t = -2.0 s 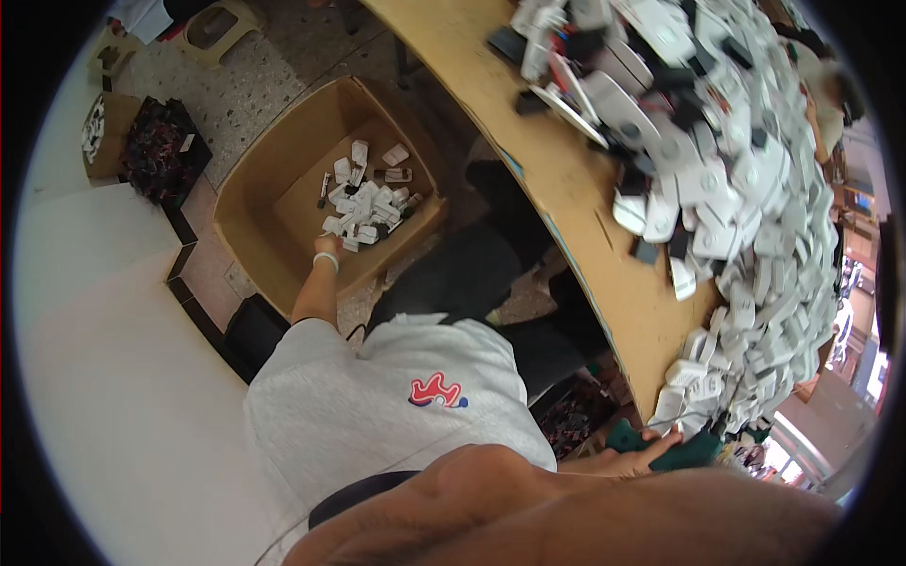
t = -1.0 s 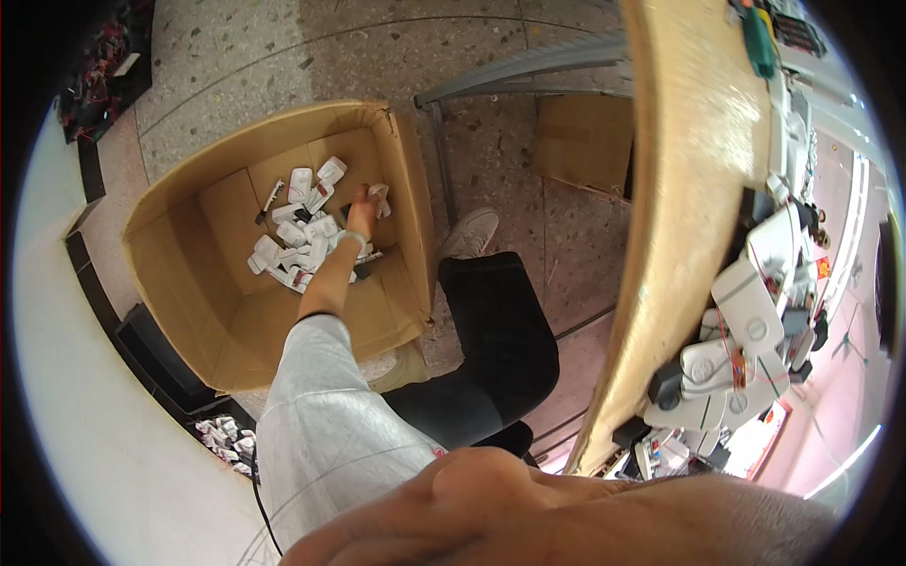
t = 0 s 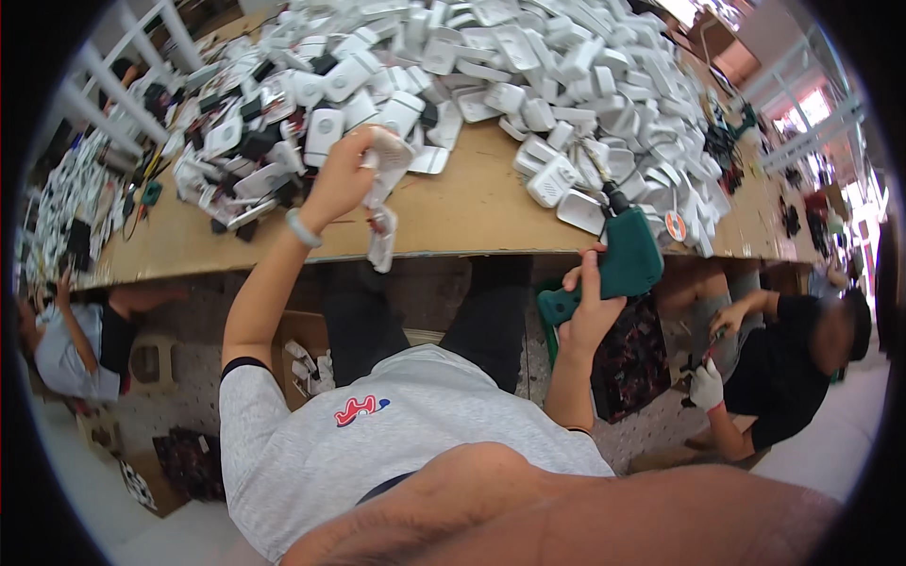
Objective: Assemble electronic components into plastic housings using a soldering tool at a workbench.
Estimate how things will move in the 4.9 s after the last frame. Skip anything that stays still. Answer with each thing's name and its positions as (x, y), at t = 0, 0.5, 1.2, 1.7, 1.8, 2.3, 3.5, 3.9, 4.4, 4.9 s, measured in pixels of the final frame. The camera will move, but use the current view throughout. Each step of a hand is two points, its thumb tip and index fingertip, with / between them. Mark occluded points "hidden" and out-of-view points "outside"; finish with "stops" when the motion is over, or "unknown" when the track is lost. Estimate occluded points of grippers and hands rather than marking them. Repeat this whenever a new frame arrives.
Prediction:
green soldering gun: (627, 258) (624, 256) (591, 269) (544, 297) (530, 299) (510, 281) (586, 292) (549, 290) (518, 282) (508, 264)
white housing with wired cover: (386, 163) (473, 190) (464, 192) (458, 206) (458, 207) (461, 207) (433, 168) (447, 199) stops
left hand: (366, 167)/(394, 146) (460, 194)/(476, 186) (454, 198)/(447, 197) (430, 208)/(427, 200) (430, 209)/(427, 201) (428, 203)/(426, 193) (431, 186)/(437, 174) (435, 195)/(435, 189) (436, 207)/(435, 204) (435, 209)/(438, 201)
right hand: (589, 253)/(595, 243) (586, 257)/(596, 246) (551, 277)/(561, 264) (514, 308)/(522, 296) (504, 309)/(512, 304) (487, 291)/(499, 291) (549, 291)/(560, 284) (518, 296)/(525, 291) (494, 291)/(503, 291) (488, 271)/(500, 271)

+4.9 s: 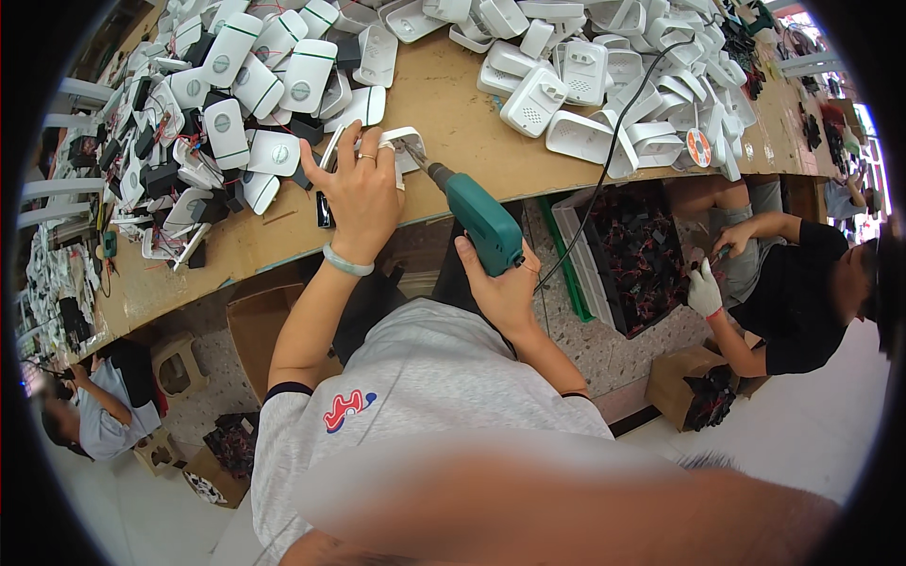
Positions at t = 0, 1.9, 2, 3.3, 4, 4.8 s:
green soldering gun: (484, 222) (478, 217) (478, 217) (561, 239) (577, 239) (543, 224)
white housing with wired cover: (401, 150) (401, 150) (401, 150) (400, 150) (375, 164) (293, 322)
left hand: (381, 167)/(382, 157) (378, 170)/(383, 159) (378, 170)/(383, 159) (374, 167)/(378, 153) (352, 178)/(346, 167) (298, 327)/(293, 329)
right hand: (460, 238)/(476, 232) (459, 234)/(475, 228) (459, 234)/(475, 228) (518, 251)/(530, 230) (530, 248)/(540, 231) (496, 241)/(509, 218)

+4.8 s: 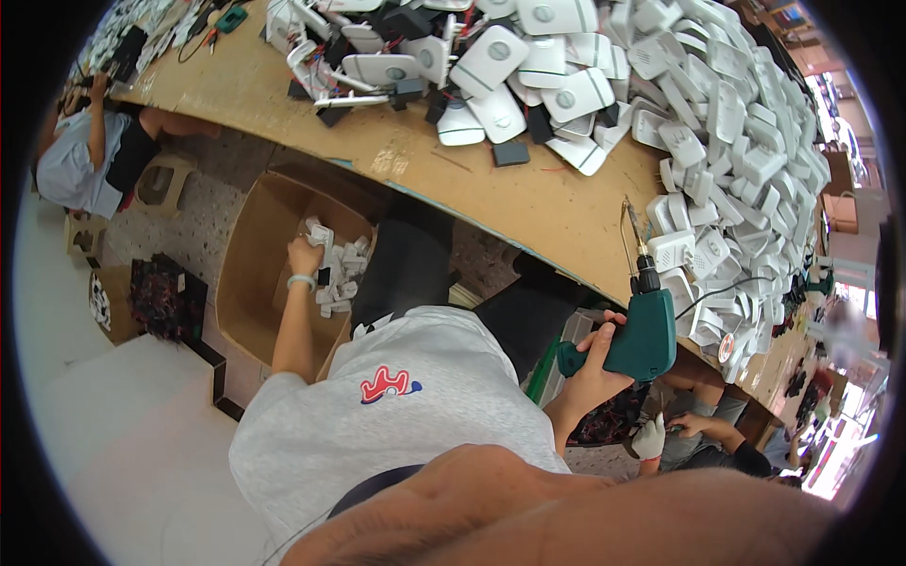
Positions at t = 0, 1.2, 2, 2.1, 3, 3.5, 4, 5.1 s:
green soldering gun: (644, 334) (674, 387) (702, 367) (695, 367) (674, 334) (645, 339) (606, 322) (604, 304)
white plastic housing shell: (671, 252) (671, 252) (564, 222) (565, 221) (582, 199) stops
white cover with wired circuit board: hidden hidden hidden hidden (444, 3) (533, 168) (524, 179) (512, 193)
left hand: (319, 242)/(312, 238) (662, 244)/(661, 224) (538, 248)/(546, 228) (527, 247)/(536, 227) (475, 21)/(470, 13) (519, 158)/(540, 147) (552, 214)/(557, 204) (564, 200)/(570, 195)
right hand: (609, 322)/(623, 313) (722, 367)/(726, 367) (678, 347)/(686, 343) (671, 339)/(682, 335) (646, 316)/(657, 311) (616, 325)/(626, 318) (581, 320)/(592, 313) (583, 302)/(589, 300)

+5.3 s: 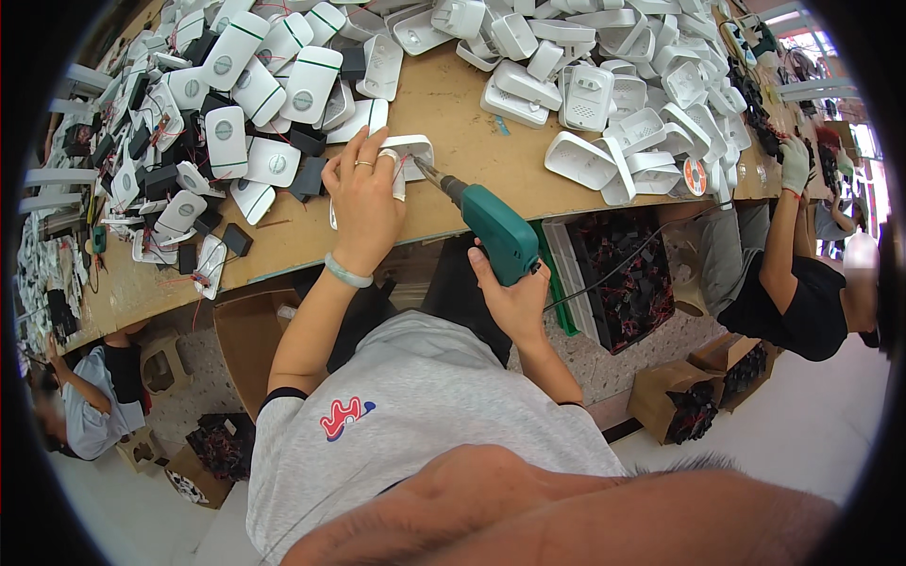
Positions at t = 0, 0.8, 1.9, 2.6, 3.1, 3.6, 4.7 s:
green soldering gun: (498, 233) (498, 229) (497, 230) (516, 247) (528, 256) (532, 253) (498, 223)
left hand: (387, 174)/(391, 163) (388, 176)/(391, 164) (392, 173)/(394, 164) (385, 179)/(391, 162) (384, 178)/(385, 163) (403, 189)/(398, 179) (388, 173)/(391, 159)
right hand: (476, 248)/(484, 239) (475, 243)/(484, 247) (473, 246)/(481, 242) (489, 262)/(494, 254) (495, 271)/(505, 256) (497, 269)/(504, 258) (470, 244)/(482, 234)

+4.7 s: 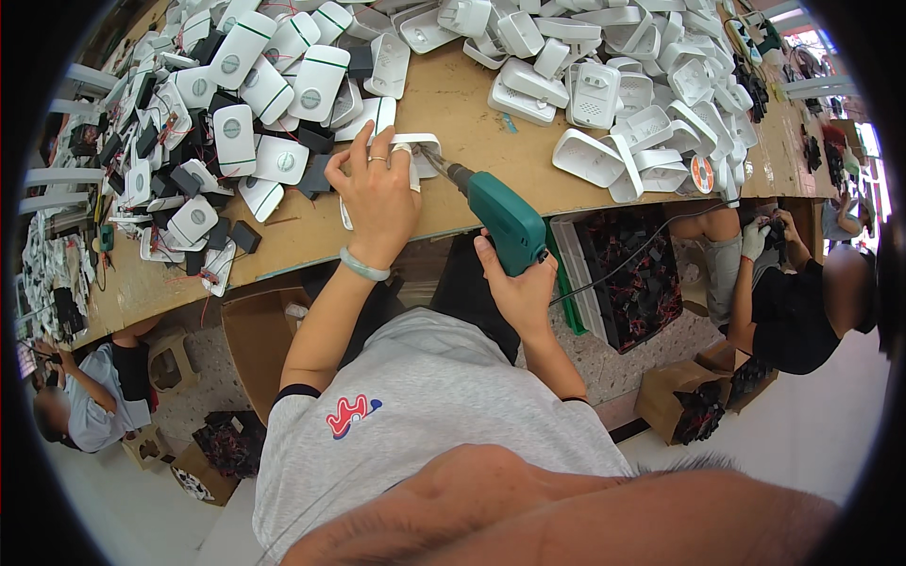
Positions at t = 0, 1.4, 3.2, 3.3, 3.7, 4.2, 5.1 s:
green soldering gun: (507, 221) (527, 238) (548, 215) (543, 210) (648, 225) (646, 243) (670, 230)
white plastic housing shell: (413, 156) (414, 154) (309, 327) (306, 334) hidden hidden hidden
left hand: (397, 171)/(400, 157) (398, 171)/(402, 156) (316, 325)/(310, 326) (315, 329)/(314, 328) (270, 236)/(248, 219) (431, 135)/(437, 112) (405, 2)/outside
right hand: (478, 241)/(491, 232) (496, 256)/(505, 242) (513, 244)/(518, 236) (496, 228)/(501, 222) (594, 216)/(600, 207) (602, 239)/(607, 229) (622, 219)/(627, 211)

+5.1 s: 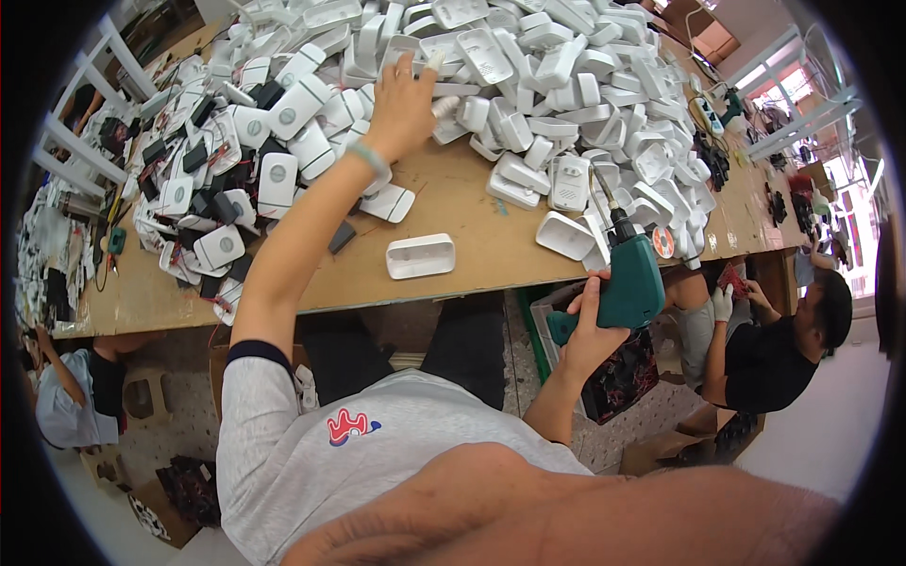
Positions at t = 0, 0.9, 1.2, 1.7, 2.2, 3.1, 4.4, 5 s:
green soldering gun: (631, 282) (608, 292) (613, 297) (613, 298) (610, 299) (595, 285) (501, 343) (485, 332)
white plastic housing shell: hidden (419, 160) (419, 169) (481, 174) stops
white cover with wired circuit board: (229, 299) (229, 299) (229, 299) (229, 299) (229, 299) (229, 299) (336, 270) (340, 276)
left hand: (432, 97)/(429, 76) (393, 195)/(396, 189) (388, 206)/(406, 191) (411, 199)/(423, 184) (431, 198)/(433, 185) (183, 307)/(165, 309) (391, 289)/(395, 275) (397, 287)/(397, 280)
right hand: (592, 276)/(596, 271) (569, 293)/(579, 282) (573, 298)/(583, 287) (574, 297)/(582, 288) (571, 297)/(578, 289) (557, 288)/(567, 273) (480, 356)/(490, 347) (468, 344)/(481, 337)

